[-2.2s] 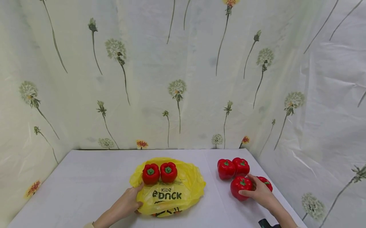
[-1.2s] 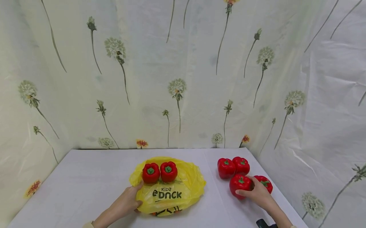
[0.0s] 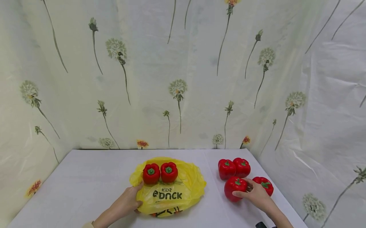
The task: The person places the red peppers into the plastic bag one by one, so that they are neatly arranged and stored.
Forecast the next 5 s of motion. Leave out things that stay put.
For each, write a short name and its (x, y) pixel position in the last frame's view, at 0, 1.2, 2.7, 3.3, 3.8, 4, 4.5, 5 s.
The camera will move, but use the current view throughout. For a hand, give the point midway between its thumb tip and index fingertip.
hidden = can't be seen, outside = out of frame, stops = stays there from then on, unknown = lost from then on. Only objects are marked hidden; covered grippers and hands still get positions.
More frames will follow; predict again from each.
red bell pepper: (235, 189) (223, 181) (200, 163) (195, 164) (192, 166) (190, 167) (188, 170) (188, 173)
right hand: (242, 183) (231, 176) (208, 159) (203, 160) (199, 162) (198, 163) (196, 165) (195, 168)

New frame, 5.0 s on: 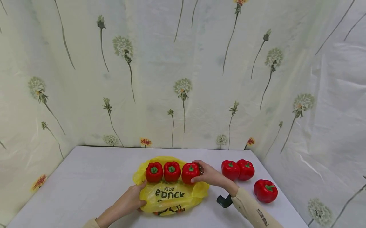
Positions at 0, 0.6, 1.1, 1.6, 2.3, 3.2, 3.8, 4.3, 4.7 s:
right hand: (198, 168) (198, 167) (200, 170) (205, 181) (209, 184) (218, 184) (224, 184) (230, 181) (239, 177)

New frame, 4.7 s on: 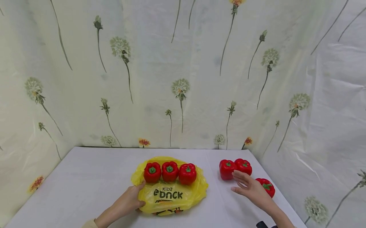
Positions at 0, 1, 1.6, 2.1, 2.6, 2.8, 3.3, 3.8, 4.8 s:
red bell pepper: (265, 188) (265, 188) (265, 188) (265, 188) (263, 190) (263, 190) (263, 190) (262, 190) (256, 190)
right hand: (237, 176) (260, 171) (268, 171) (269, 176) (267, 182) (267, 184) (267, 185) (267, 185) (260, 185)

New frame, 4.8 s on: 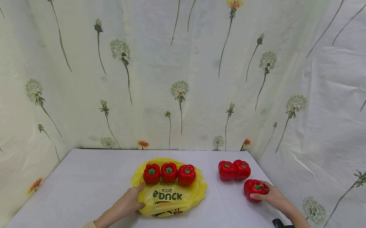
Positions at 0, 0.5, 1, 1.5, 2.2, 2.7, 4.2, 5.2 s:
red bell pepper: (255, 191) (251, 190) (246, 191) (238, 190) (224, 181) (211, 177) (171, 174) (158, 187)
right hand: (259, 186) (255, 185) (250, 185) (242, 184) (228, 177) (216, 173) (177, 168) (165, 182)

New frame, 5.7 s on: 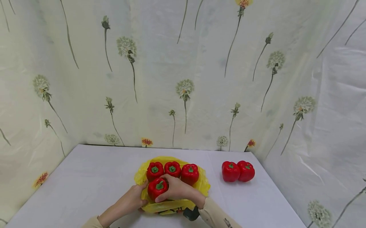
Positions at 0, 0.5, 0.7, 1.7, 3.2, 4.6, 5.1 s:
right hand: (166, 186) (167, 188) (166, 188) (170, 186) (196, 174) (234, 157) (237, 159)

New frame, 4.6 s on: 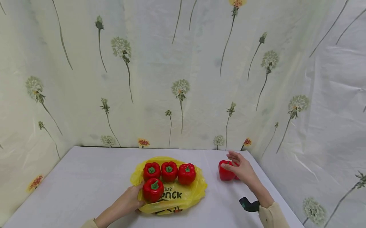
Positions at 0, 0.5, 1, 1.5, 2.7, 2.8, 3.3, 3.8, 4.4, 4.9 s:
red bell pepper: (227, 170) (227, 170) (227, 170) (227, 170) (213, 171) (214, 170) (214, 172) (215, 173) (216, 171) (216, 167)
right hand: (230, 156) (233, 158) (234, 161) (232, 162) (221, 166) (219, 165) (220, 169) (222, 169) (223, 166) (224, 163)

